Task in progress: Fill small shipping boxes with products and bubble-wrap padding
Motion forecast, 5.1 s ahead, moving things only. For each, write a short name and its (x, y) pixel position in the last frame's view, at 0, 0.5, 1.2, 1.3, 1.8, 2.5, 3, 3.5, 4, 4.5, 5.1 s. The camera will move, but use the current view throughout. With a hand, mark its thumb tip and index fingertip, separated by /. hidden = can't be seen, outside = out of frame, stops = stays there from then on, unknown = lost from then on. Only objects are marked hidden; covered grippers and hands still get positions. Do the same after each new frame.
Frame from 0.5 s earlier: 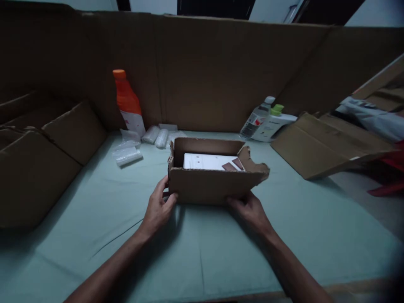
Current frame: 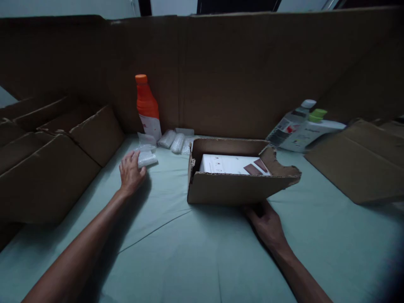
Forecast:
small open cardboard box with white product: (235, 174) (231, 177) (230, 182) stops
bubble wrap strip: (147, 160) (161, 207) (182, 282) (186, 291) (172, 239) (172, 244) (170, 233) (170, 228) (172, 235) (169, 250) (170, 260)
left hand: (144, 168)/(143, 156) (149, 218)/(149, 217) (148, 268)/(151, 266) (151, 265)/(154, 260) (154, 202)/(156, 202) (160, 190)/(158, 177) (160, 300)/(168, 278) (163, 290)/(166, 266) (160, 280)/(166, 260) (159, 289)/(166, 272) (156, 301)/(163, 284)
right hand: (244, 203)/(246, 196) (248, 208)/(247, 198) (189, 294)/(190, 239) (188, 277)/(185, 245) outside/(176, 277) outside (180, 287)/(177, 279) (184, 287)/(172, 277) outside/(176, 287) outside/(182, 287) outside/(186, 281)

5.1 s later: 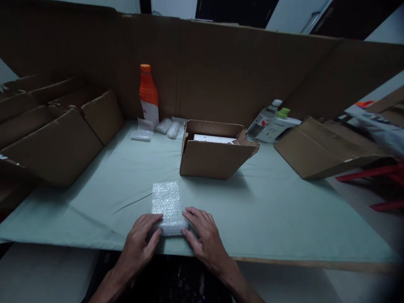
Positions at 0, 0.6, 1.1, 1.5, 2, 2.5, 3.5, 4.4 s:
bubble wrap strip: (168, 210) (167, 216) (170, 212) (170, 216) (171, 223) (181, 216) (205, 132) (194, 138)
left hand: (159, 228)/(164, 217) (157, 229)/(160, 215) (160, 215)/(157, 202) (160, 215)/(149, 201) (169, 218)/(160, 201) (171, 207)/(165, 195) (186, 143)/(187, 140) (184, 146)/(187, 139)
right hand: (185, 229)/(181, 216) (173, 232)/(170, 221) (176, 227)/(174, 216) (176, 229)/(174, 221) (176, 237)/(178, 209) (188, 218)/(185, 214) (209, 125)/(207, 129) (187, 136)/(190, 135)

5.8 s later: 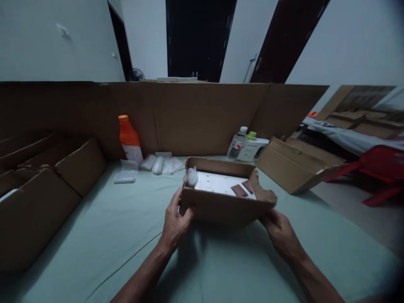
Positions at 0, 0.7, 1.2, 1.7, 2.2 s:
small open cardboard box with white product: (224, 194) (174, 226) (179, 225) (183, 226) (185, 220)
bubble wrap strip: (192, 177) (138, 220) (132, 218) (135, 229) (145, 167)
left hand: (192, 207)/(187, 190) (141, 260)/(135, 240) (144, 252)/(136, 233) (146, 255)/(140, 234) (145, 255)/(140, 235)
right hand: (251, 210)/(245, 205) (226, 239)/(216, 226) (159, 217)/(148, 206) (144, 222)/(137, 223) (167, 148)/(164, 150)

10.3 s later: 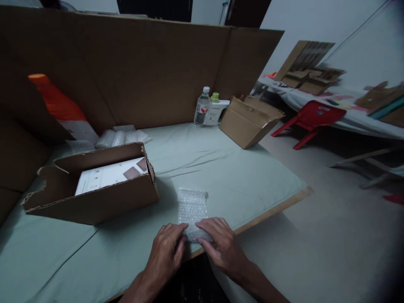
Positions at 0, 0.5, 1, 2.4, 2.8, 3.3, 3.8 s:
bubble wrap strip: (193, 216) (189, 224) (184, 214) (176, 241) (141, 185) (74, 176) (76, 180)
left hand: (181, 236)/(190, 227) (177, 243)/(188, 233) (175, 232)/(185, 226) (169, 244)/(170, 228) (105, 241)/(109, 229) (99, 238)/(104, 230) (99, 236)/(106, 230)
right hand: (201, 238)/(195, 231) (194, 240)/(188, 234) (195, 232)/(188, 211) (185, 248)/(181, 220) (144, 183)/(146, 166) (67, 165)/(72, 170) (64, 177)/(73, 177)

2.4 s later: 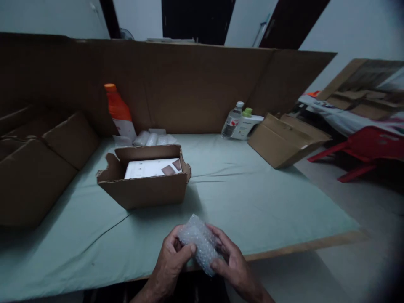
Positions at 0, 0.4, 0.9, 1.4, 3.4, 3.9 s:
small open cardboard box with white product: (148, 178) (148, 178) (148, 178) (148, 178) (183, 178) (93, 169)
bubble wrap strip: (200, 244) (188, 181) (126, 164) (124, 169) (158, 174) (85, 183)
left hand: (195, 244)/(194, 231) (140, 225)/(142, 216) (132, 222)/(136, 216) (132, 221)/(138, 217) unknown
right hand: (210, 253)/(204, 225) (194, 179)/(192, 166) (123, 155)/(125, 160) (117, 164)/(122, 166) (202, 192)/(205, 178) (128, 159)/(129, 150)

